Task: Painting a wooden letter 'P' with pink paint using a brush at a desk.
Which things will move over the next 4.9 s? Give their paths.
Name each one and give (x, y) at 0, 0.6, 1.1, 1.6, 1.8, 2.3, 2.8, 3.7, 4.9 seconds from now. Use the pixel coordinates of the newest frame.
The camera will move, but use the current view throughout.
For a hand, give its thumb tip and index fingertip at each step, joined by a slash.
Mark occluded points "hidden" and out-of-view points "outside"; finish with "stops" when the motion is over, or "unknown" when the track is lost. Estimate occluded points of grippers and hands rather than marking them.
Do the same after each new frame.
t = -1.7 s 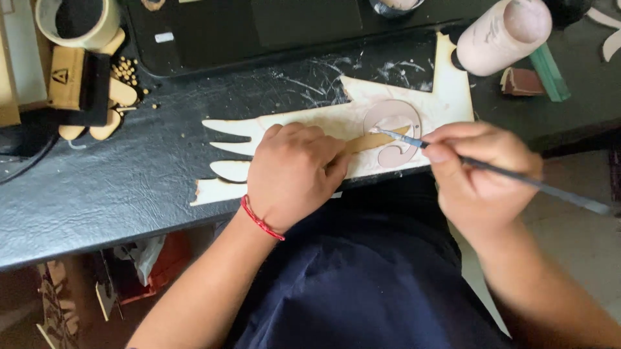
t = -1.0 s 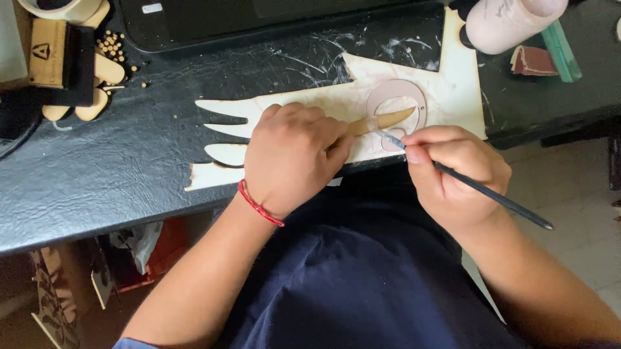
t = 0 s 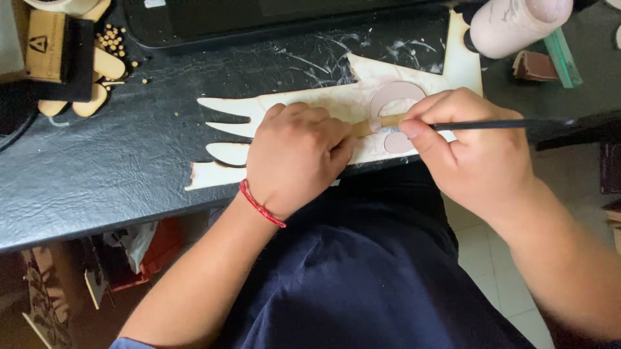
black-handled paintbrush: (473, 125) (509, 89) (483, 84) (496, 75) (514, 79) (511, 69) (566, 64) outside (546, 100)
left hand: (355, 137)/(334, 148) (353, 132)/(332, 150) (355, 136)/(336, 149) (354, 130)/(332, 150) (353, 133)/(333, 152) (353, 134)/(332, 152) (355, 132)/(339, 150) (355, 142)/(349, 135) (351, 129)/(335, 150)
right hand: (406, 119)/(417, 121) (436, 95)/(452, 105) (417, 108)/(429, 105) (417, 101)/(431, 98) (439, 103)/(454, 98) (428, 93)/(448, 90) (507, 47)/(506, 87) outside (487, 94)/(485, 100)

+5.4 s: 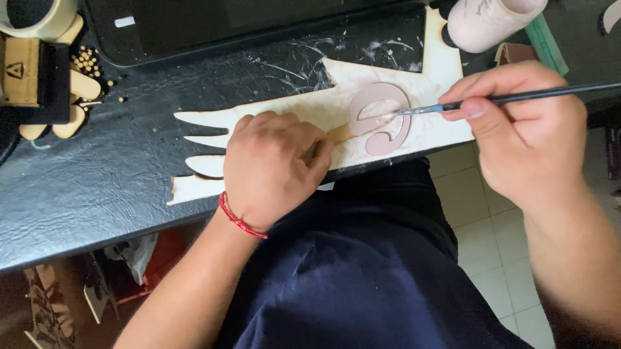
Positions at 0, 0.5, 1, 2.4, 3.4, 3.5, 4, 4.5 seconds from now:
black-handled paintbrush: (506, 99) (505, 90) (508, 85) (485, 83) (479, 74) (483, 69) (508, 60) (519, 61)
right hand: (463, 94)/(468, 94) (464, 95)/(478, 79) (468, 88)/(477, 75) (426, 92)/(428, 75) (412, 94)/(393, 94) (423, 90)/(409, 64) (453, 81)/(436, 50) (483, 66)/(471, 38)

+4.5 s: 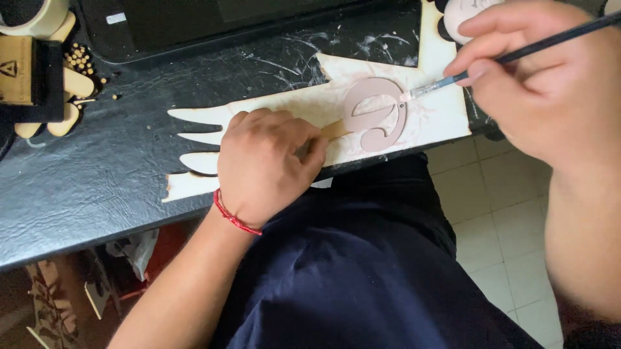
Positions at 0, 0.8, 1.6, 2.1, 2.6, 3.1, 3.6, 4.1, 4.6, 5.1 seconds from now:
black-handled paintbrush: (514, 55) outside outside (496, 81) (448, 90) (450, 105) (444, 87) (434, 103) (428, 117) (421, 136)
left hand: (318, 135)/(304, 156) (314, 155)/(305, 150) (310, 162)/(309, 154) (296, 159)/(284, 180) (304, 174)/(307, 154) (303, 174)/(307, 158) (304, 178)/(303, 158) (303, 176)/(301, 158) (302, 176)/(293, 172) (300, 180)/(293, 175)
right hand: (478, 60)/(466, 32) outside outside (487, 79)/(500, 67) (399, 94)/(399, 96) (396, 105)/(389, 110) (390, 93)/(387, 96) (385, 105)/(375, 106) (379, 112)/(372, 111) (367, 122)/(368, 126)

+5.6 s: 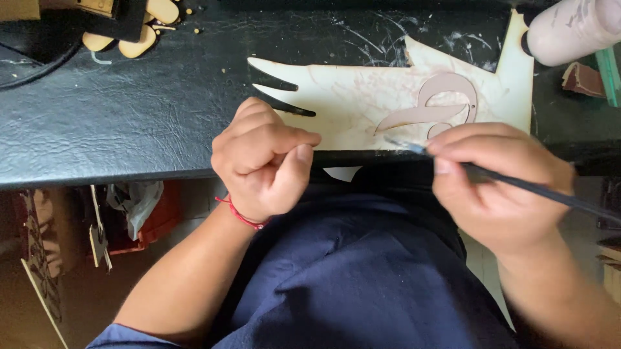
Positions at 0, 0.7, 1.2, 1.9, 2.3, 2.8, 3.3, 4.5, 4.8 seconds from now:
black-handled paintbrush: (505, 179) (475, 187) (503, 202) (533, 184) (528, 184) (503, 186) (497, 201) (473, 204) (451, 213)
left hand: (303, 140)/(314, 146) (292, 128)/(304, 133) stops
right hand: (438, 148)/(437, 151) (423, 149)/(423, 158) (463, 165)/(467, 176) (478, 145)/(482, 151) (467, 144)/(470, 150) (451, 145)/(455, 153) (459, 153)/(459, 168) (435, 172)/(435, 180) (419, 176)/(416, 191)

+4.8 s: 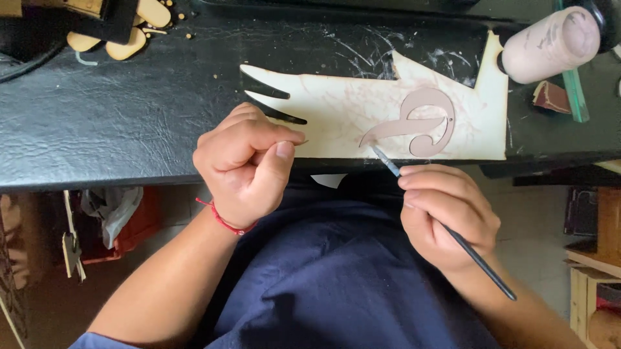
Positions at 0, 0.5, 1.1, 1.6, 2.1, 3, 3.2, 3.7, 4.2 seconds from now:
black-handled paintbrush: (441, 220) (432, 227) (468, 219) (489, 281) (514, 275) (527, 269) (532, 264) (575, 194) (565, 168)
left hand: (287, 136)/(299, 141) (287, 136)/(299, 141) (288, 138)/(299, 143) (304, 250)/(308, 239) (335, 233)/(331, 227) (358, 237)/(350, 234) (358, 237)/(350, 234) (356, 233)/(349, 231) (344, 217)/(338, 214)
right hand: (411, 184)/(408, 198) (411, 190)/(404, 208) (430, 185)/(437, 196) (471, 296)/(491, 295) (500, 274)/(513, 269) (498, 259)/(515, 253) (503, 255)/(516, 247) (553, 179)/(561, 181) (528, 149)/(534, 146)

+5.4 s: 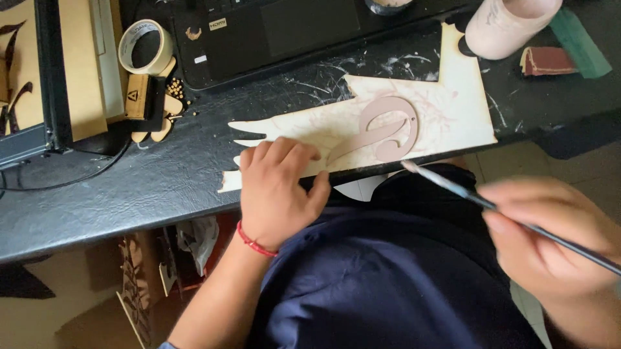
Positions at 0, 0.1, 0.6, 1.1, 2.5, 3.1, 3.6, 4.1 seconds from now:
black-handled paintbrush: (514, 216) (496, 209) (430, 216) (435, 219) (396, 230) (470, 185) (472, 170) (506, 151)
left hand: (325, 175)/(317, 159) (320, 183)/(315, 177) (296, 193)/(298, 187) (261, 189)/(264, 185) (253, 180)/(256, 175) stops
right hand: (491, 212)/(505, 209) (447, 186)/(458, 185) (399, 198)/(407, 198) (410, 200)/(416, 202) (366, 208)/(370, 204) (434, 165)/(441, 164) (433, 152)/(441, 152) (472, 131)/(480, 134)

